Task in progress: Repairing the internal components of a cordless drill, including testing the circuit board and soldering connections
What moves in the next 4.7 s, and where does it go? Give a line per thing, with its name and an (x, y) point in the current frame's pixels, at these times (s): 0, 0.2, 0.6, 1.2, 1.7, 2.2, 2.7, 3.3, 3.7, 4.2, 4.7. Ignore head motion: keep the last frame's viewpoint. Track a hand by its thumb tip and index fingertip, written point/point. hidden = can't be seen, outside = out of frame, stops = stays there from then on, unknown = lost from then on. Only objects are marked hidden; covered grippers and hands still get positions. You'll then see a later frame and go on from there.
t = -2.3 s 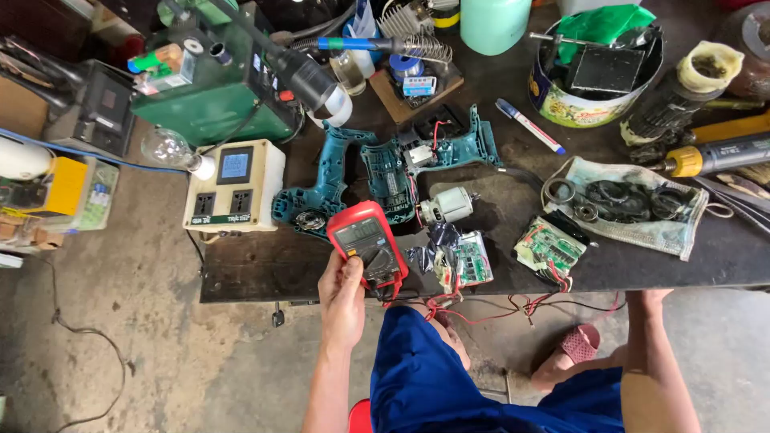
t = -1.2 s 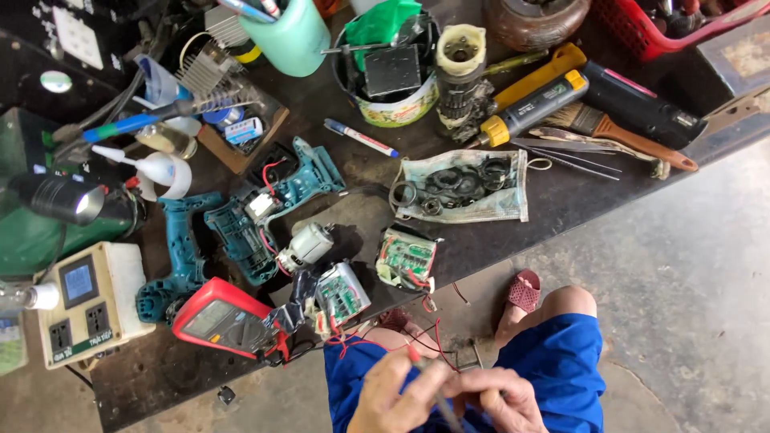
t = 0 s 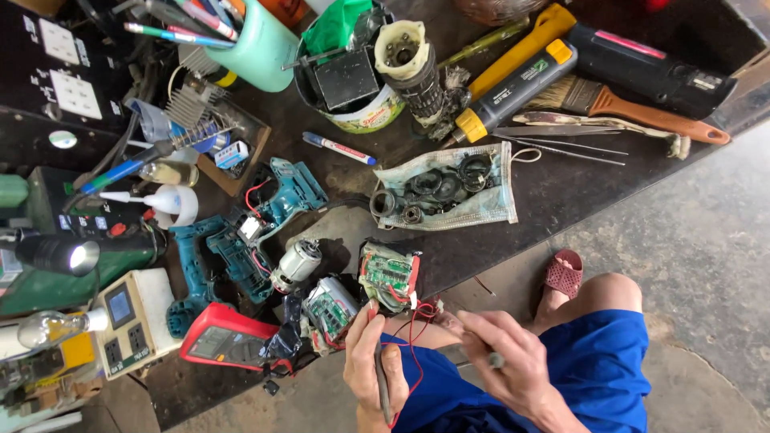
red test probe: (380, 373) (377, 376) (375, 380) (380, 370) (365, 369) (371, 380) (351, 375) (332, 379) (350, 379) (367, 381) outside
black test probe: (481, 348) (447, 357) (432, 356) (444, 350) (440, 344) (455, 332) (467, 322) (478, 321) (469, 324) (469, 325) (480, 325)
battery pack with green board and black edging: (389, 275) (389, 275) (386, 280) (387, 277) (385, 277) (397, 277) (400, 279) (394, 286) (393, 286) (399, 283) (410, 276)
left hand: (390, 349)/(378, 320) (385, 351)/(374, 322) (380, 352)/(371, 321) (384, 341)/(368, 317) (365, 342)/(343, 315) (380, 365)/(363, 323) (358, 360)/(365, 300) (348, 363)/(329, 321) (368, 365)/(347, 324) (387, 359)/(361, 329) (352, 421)/(338, 390)
right hand: (468, 337)/(463, 315) (445, 334)/(427, 309) (417, 313)/(408, 305) (427, 321)/(422, 304) (415, 316)/(413, 309) (432, 302)/(434, 302) (443, 290)/(449, 286) (464, 290)/(465, 294) (454, 294)/(459, 295) (451, 294)/(458, 293) (458, 294)/(462, 285)

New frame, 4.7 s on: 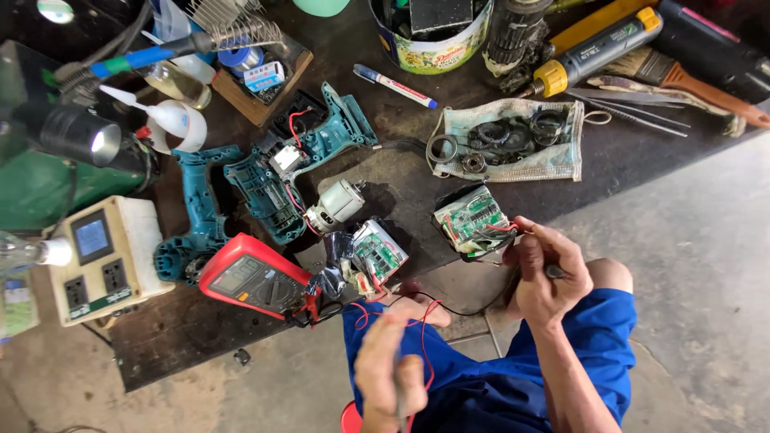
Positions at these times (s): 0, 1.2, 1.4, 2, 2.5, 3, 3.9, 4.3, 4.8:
red test probe: (398, 391) (341, 329) (329, 316) (350, 326) (341, 321) (338, 319) (331, 319) (337, 322) (325, 320)
black test probe: (552, 271) (457, 327) (461, 345) (500, 329) (477, 317) (471, 319) (464, 327) (471, 331) (473, 330)
battery pack with green board and grey cells: (375, 253) (375, 253) (375, 253) (375, 253) (395, 255) stops
left hand: (412, 361)/(397, 329) (356, 301)/(340, 277) (347, 291)/(328, 260) (367, 301)/(348, 273) (355, 291)/(353, 267) (353, 291)/(353, 265) (349, 286)/(350, 268) (350, 287)/(352, 272) (341, 289)/(348, 271)
right hand: (530, 240)/(535, 232) (449, 354)/(432, 333) (463, 372)/(438, 316) (461, 319)/(443, 295) (432, 305)/(429, 297) (420, 304)/(424, 293) (412, 306)/(421, 296) (417, 311)/(425, 299) (416, 306)/(421, 303)

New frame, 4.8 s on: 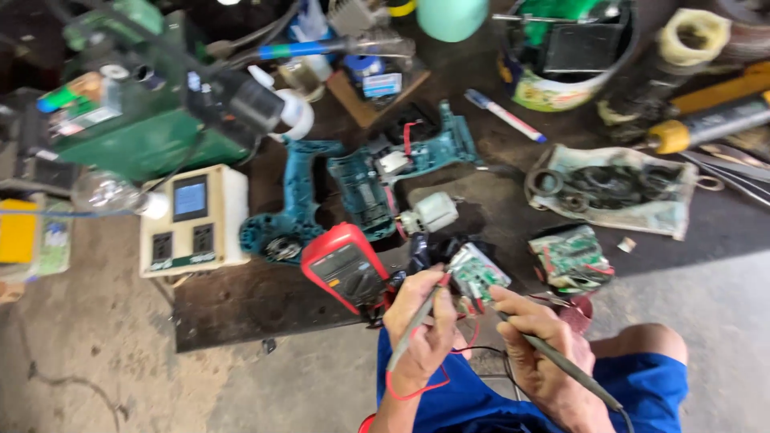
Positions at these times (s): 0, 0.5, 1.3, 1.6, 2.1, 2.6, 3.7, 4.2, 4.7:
red test probe: (417, 320) (413, 320) (406, 313) (409, 311) (400, 331) (398, 335) (401, 332) (437, 344) (412, 335)
black test probe: (563, 362) (565, 359) (564, 355) (563, 356) (565, 347) (598, 346) (597, 340) (601, 331) (592, 328)
battery pack with green board and grey cells: (478, 273) (480, 272) (480, 269) (480, 268) (463, 270) (461, 274) (478, 273) (497, 278) (478, 274)
left hand: (439, 292)/(446, 277) (438, 292)/(442, 277) (435, 288)/(437, 275) (438, 284)/(437, 272) (420, 316)/(429, 301) (421, 327)/(435, 308) (424, 329)/(439, 313) (463, 343)/(474, 324) (433, 327)/(436, 312)
right hand: (503, 326)/(505, 324) (506, 327)/(520, 320) (507, 322)/(518, 319) (507, 324)/(518, 319) (528, 328)/(532, 326) (552, 323)/(564, 323) (552, 321)/(555, 321) (560, 317)/(564, 314) (558, 319)/(555, 315)

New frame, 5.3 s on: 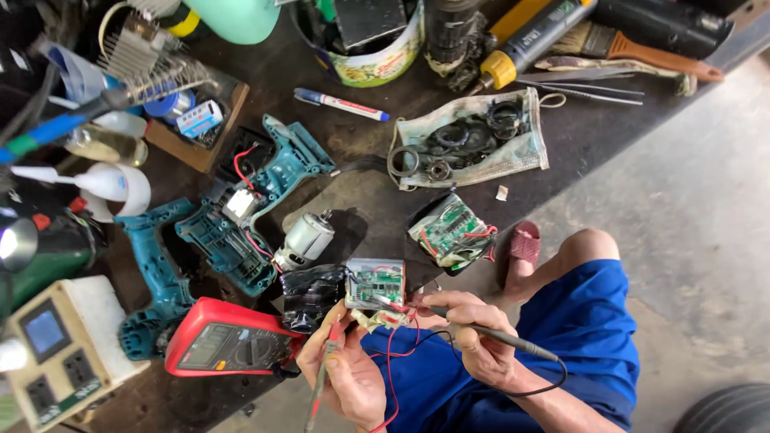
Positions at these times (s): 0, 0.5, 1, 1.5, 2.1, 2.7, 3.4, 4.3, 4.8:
red test probe: (322, 375) (326, 361) (334, 347) (336, 333) (340, 335) (335, 357) (289, 375) (297, 375) (300, 371)
black test probe: (503, 337) (519, 332) (513, 322) (514, 336) (525, 292) (508, 326) (485, 334) stops
battery pack with green board and grey cells: (375, 285) (389, 282) (395, 274) (401, 278) (403, 279) (384, 293) (357, 310) (363, 303) (369, 302)
crumpled black tape wrap: (313, 295) (313, 295) (313, 295) (313, 295) (335, 265) (325, 267) stops
left hand: (332, 356)/(328, 331) (329, 354)/(327, 325) (338, 338)/(334, 316) (341, 327)/(334, 307) (353, 320)/(340, 298) (354, 335)/(350, 300) (309, 347)/(317, 311) (323, 340)/(327, 313) (330, 333)/(332, 311)
right hand: (467, 331)/(454, 319) (469, 320)/(467, 307) (469, 308)/(456, 294) (483, 328)/(461, 316) (488, 295)/(468, 280) (460, 320)/(444, 301) (440, 328)/(428, 309) (440, 323)/(431, 305) (443, 325)/(434, 304)

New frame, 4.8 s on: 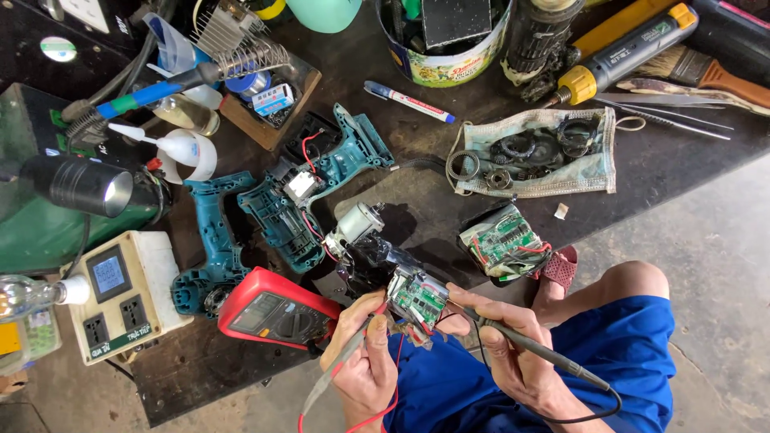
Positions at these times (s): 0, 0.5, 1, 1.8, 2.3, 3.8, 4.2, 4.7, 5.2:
red test probe: (344, 354) (342, 359) (338, 358) (336, 365) (334, 363) (334, 359) (335, 357) (334, 357) (331, 363)
black test probe: (538, 348) (507, 356) (495, 354) (498, 364) (496, 365) (505, 355) stops
left hand: (377, 323)/(379, 301) (376, 326)/(379, 301) (371, 325)/(380, 303) (365, 330)/(377, 311) (365, 333)/(378, 313) (371, 325)/(380, 308) (370, 323)/(378, 307) (371, 323)/(381, 307) (364, 330)/(375, 313)
right hand: (491, 335)/(483, 312) (449, 325)/(450, 305) (442, 324)/(441, 302) (445, 326)/(442, 308) (442, 329)/(438, 308) (446, 324)/(447, 309) stops

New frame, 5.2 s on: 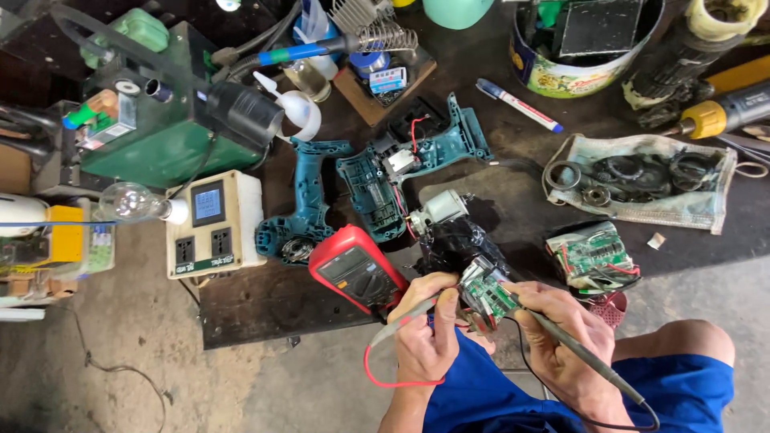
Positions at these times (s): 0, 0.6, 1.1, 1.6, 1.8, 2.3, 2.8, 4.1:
black test probe: (582, 354) (579, 352) (609, 356) (598, 380) (597, 379) (600, 376) (597, 389) (614, 377)
battery pack with green board and grey cells: (488, 292) (488, 290) (495, 288) (496, 291) (496, 290) (498, 290) (497, 294) (505, 286)
right hand: (520, 312)/(527, 299) (520, 313)/(523, 298) (553, 328)/(545, 306) (540, 351)/(535, 335) (537, 350)/(528, 334) (547, 351)/(527, 334) (532, 351)/(531, 338) (558, 357)/(542, 334)

